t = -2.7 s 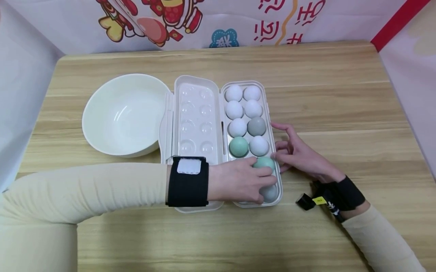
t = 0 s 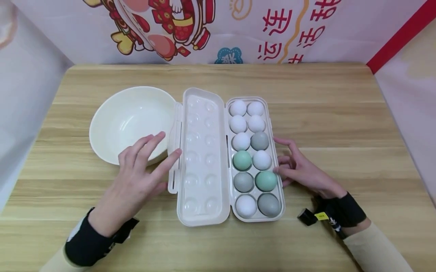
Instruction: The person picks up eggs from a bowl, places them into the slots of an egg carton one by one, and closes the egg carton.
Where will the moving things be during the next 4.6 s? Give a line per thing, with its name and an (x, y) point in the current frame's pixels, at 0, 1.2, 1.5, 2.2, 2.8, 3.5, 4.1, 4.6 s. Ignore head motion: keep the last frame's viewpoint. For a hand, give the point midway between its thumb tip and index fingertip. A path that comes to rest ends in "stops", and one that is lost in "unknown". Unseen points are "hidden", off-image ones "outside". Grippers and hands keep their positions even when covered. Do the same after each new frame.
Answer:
white plastic egg carton with hinged lid: (227, 158) (236, 152) (234, 154) (231, 157) stops
left hand: (171, 169) (223, 169) (234, 174) (236, 178) (238, 180) (237, 182) (226, 171) (207, 159)
right hand: (271, 153) (263, 148) (261, 143) (259, 141) (262, 139) (251, 131) (242, 129) (242, 130)

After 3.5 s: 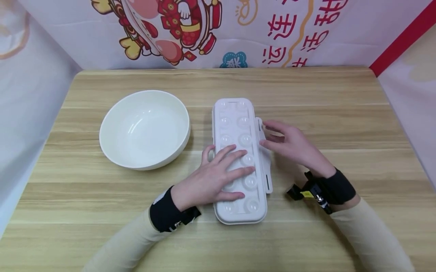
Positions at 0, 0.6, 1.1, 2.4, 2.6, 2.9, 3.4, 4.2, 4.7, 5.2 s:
left hand: (245, 183) (234, 172) (214, 160) (222, 157) (222, 157) (222, 157) (222, 158) (221, 162) (221, 162) unknown
right hand: (258, 132) (249, 131) (248, 132) (245, 132) (247, 131) (248, 131) (248, 131) (254, 150) (257, 172) unknown

